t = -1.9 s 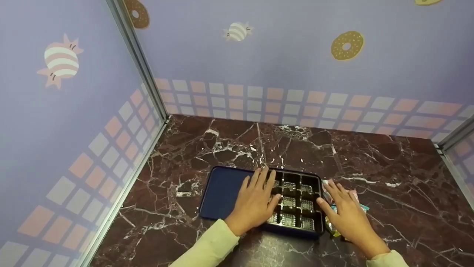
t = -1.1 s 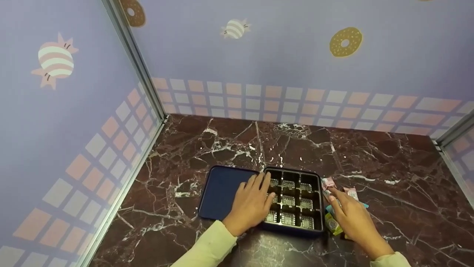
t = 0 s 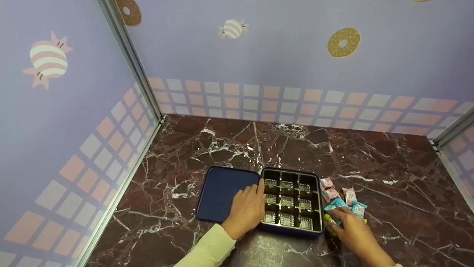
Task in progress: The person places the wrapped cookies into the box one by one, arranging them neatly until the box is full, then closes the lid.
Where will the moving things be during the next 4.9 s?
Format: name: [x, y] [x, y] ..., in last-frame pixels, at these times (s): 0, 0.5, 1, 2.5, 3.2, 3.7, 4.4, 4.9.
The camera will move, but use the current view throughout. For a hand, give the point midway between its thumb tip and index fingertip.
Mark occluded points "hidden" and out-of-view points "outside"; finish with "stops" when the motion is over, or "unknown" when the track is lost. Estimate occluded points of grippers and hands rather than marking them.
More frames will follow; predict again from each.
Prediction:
yellow wrapped cookie: [330, 225] [330, 226] [330, 230] [336, 228] [339, 218] [329, 213] [318, 215] [312, 217]
right hand: [324, 214] [325, 220] [322, 222] [329, 222] [329, 211] [322, 209] [313, 211] [309, 219]

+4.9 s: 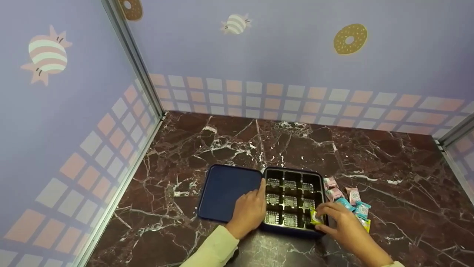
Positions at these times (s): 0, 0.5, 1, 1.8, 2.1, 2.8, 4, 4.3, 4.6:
right hand: [313, 219] [311, 220] [309, 219] [310, 219] [313, 218] [320, 212] [335, 217] [340, 221] [343, 224]

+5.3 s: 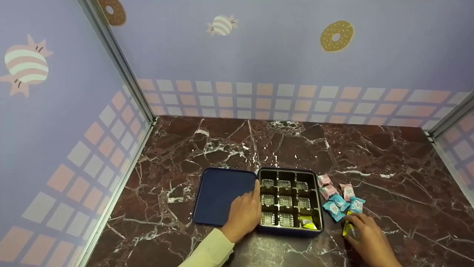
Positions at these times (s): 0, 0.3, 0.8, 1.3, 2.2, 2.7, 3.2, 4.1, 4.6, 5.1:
yellow wrapped cookie: [347, 229] [348, 230] [344, 230] [342, 228] [338, 223] [336, 223] [332, 217] [325, 212] [309, 213] [301, 213]
right hand: [340, 225] [342, 228] [340, 228] [339, 227] [336, 219] [333, 216] [334, 211] [326, 209] [313, 209] [306, 209]

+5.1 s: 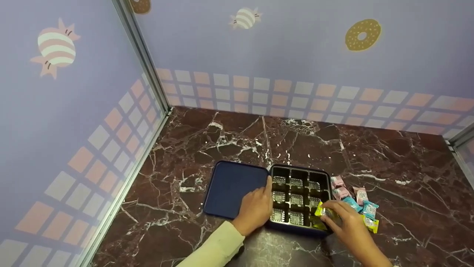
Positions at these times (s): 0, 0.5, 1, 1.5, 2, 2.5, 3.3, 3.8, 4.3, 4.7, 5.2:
yellow wrapped cookie: [323, 211] [317, 211] [312, 212] [309, 213] [304, 213] [300, 215] stops
right hand: [318, 209] [314, 211] [310, 213] [306, 212] [301, 212] [296, 214] [300, 213] [303, 216] [300, 219] [300, 219] [308, 214]

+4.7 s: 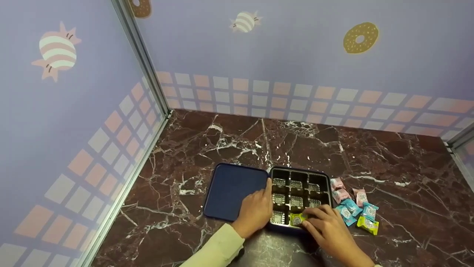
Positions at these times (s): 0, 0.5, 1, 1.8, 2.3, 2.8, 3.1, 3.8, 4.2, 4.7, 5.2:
right hand: [300, 222] [308, 216] [314, 214] [328, 213] [343, 216] [352, 219] [356, 219] [358, 223] [356, 224] stops

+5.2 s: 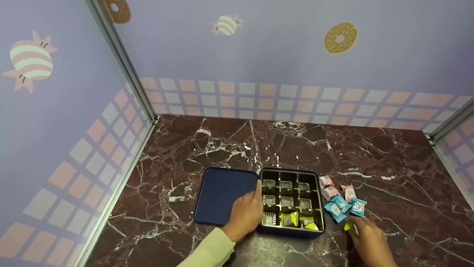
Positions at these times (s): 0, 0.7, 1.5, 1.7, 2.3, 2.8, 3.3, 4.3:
yellow wrapped cookie: [350, 226] [349, 225] [342, 217] [339, 214] [331, 212] [325, 210] [314, 210] [293, 210]
right hand: [344, 222] [346, 224] [345, 222] [343, 220] [331, 211] [324, 209] [313, 210] [294, 211]

